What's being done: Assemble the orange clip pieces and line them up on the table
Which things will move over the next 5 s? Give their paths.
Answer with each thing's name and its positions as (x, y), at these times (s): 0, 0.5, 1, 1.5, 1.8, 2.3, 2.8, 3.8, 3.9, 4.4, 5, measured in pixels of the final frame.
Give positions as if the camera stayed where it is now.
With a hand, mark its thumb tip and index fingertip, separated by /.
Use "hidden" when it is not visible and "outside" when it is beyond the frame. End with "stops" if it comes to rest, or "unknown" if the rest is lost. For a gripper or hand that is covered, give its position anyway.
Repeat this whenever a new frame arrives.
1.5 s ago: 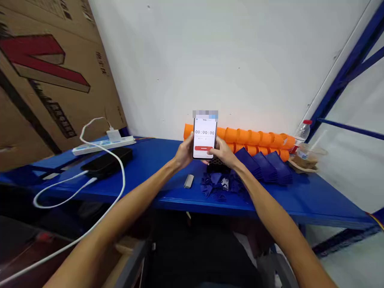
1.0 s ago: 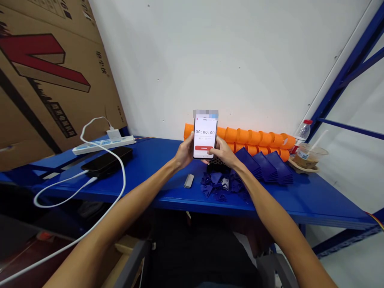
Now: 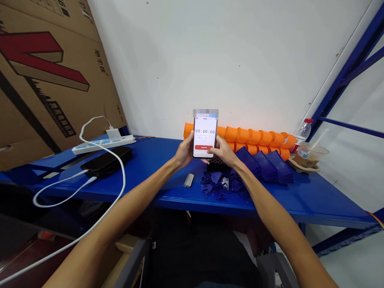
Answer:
smartphone: (205, 137) (205, 137) (204, 137) (171, 136) (152, 152) (147, 159) (136, 163) hidden hidden (136, 163) (136, 163)
orange plastic clip piece: (188, 130) (188, 130) (188, 130) (188, 130) (188, 130) (188, 130) (188, 130) (186, 125) (179, 117) (220, 124) (202, 130)
left hand: (194, 131)/(206, 129) (194, 130)/(207, 129) (194, 131)/(207, 129) (163, 129)/(178, 132) (148, 140)/(160, 148) (148, 142)/(152, 148) (156, 157)/(146, 154) (184, 121)/(182, 124) (180, 118)/(179, 122) (218, 142)/(211, 145) (199, 111)/(201, 124)
right hand: (207, 152)/(205, 139) (207, 151)/(205, 139) (203, 149)/(203, 138) (220, 126)/(219, 128) (219, 125)/(219, 129) (219, 126)/(219, 129) (225, 123)/(223, 127) (226, 124)/(224, 129) (224, 124)/(223, 130) (223, 125)/(220, 127) (199, 141)/(203, 134)

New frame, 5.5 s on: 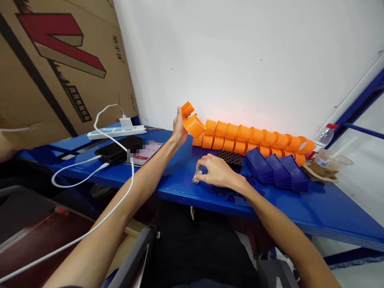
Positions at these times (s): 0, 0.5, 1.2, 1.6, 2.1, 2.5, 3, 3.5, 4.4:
orange plastic clip piece: (191, 121) (190, 123) (200, 137) (207, 147) stops
small metal blade: hidden (196, 174) (228, 124) (229, 131) (231, 128) (232, 131) (227, 129) (230, 127) (234, 127)
right hand: (196, 176)/(199, 173) (196, 180)/(198, 177) (221, 124)/(230, 120) (221, 128)/(223, 132) (228, 126)/(231, 130) (227, 125)/(230, 132) (221, 125)/(228, 132) (227, 126)/(231, 126) (233, 126)/(234, 124)

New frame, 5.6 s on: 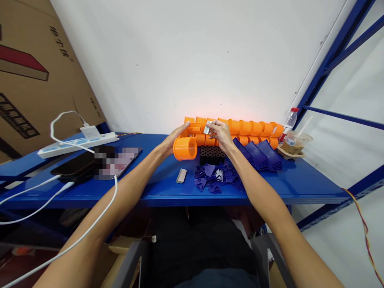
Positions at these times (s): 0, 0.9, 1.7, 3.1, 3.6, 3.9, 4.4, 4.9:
orange plastic clip piece: (188, 143) (187, 144) (187, 144) (184, 146) (185, 148) (181, 146) (178, 146) (178, 149)
small metal blade: (208, 127) (206, 127) (206, 127) (210, 130) (211, 131) (207, 128) (204, 132) (204, 135)
left hand: (192, 121)/(201, 125) (192, 121)/(196, 129) (192, 122)/(202, 126) (194, 124)/(197, 132) (196, 126)/(197, 137) (194, 122)/(195, 134) (192, 122)/(193, 136) (194, 128)/(192, 144)
right hand: (202, 121)/(211, 127) (198, 124)/(205, 129) (202, 126)/(205, 118) (209, 109)/(207, 116) (217, 108)/(206, 119) (213, 108)/(198, 117) (201, 142)/(186, 125) (200, 148)/(188, 131)

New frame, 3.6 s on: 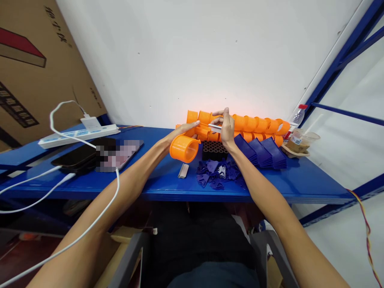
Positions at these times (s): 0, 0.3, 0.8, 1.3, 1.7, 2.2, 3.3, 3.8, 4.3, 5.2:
orange plastic clip piece: (188, 143) (184, 141) (181, 141) (181, 143) (182, 145) (182, 148) (202, 123) (153, 107) (155, 128) (157, 128)
small metal blade: (215, 126) (212, 122) (209, 127) (209, 130) (207, 130) (207, 132) hidden (159, 94) (163, 127) (179, 104)
left hand: (200, 121)/(200, 132) (198, 116)/(198, 129) (196, 116)/(197, 131) (198, 122)/(195, 139) (196, 124)/(194, 140) unknown
right hand: (223, 102)/(211, 113) (219, 101)/(202, 111) (206, 137)/(190, 119) (204, 144)/(191, 126) (202, 142)/(193, 128) (201, 146)/(198, 133) (226, 103)/(217, 107) (231, 101)/(223, 110) (229, 101)/(223, 114) (222, 105)/(220, 116)

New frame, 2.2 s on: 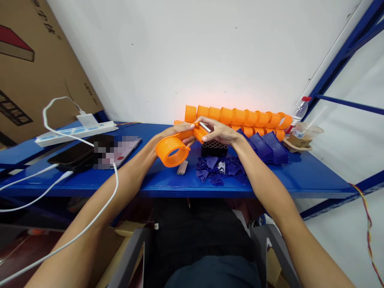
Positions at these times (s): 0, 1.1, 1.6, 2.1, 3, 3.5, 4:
orange plastic clip piece: (181, 144) (201, 118) (150, 102) (153, 124) (156, 124) (180, 94) (200, 104)
small metal blade: (205, 127) hidden (155, 88) (162, 123) (177, 98) (193, 71) (205, 72)
right hand: (200, 141)/(197, 128) (225, 95)/(216, 101) (231, 93)/(223, 104) (228, 94)/(222, 107) (221, 98)/(220, 110) (202, 104)/(203, 112) (200, 106)/(207, 112)

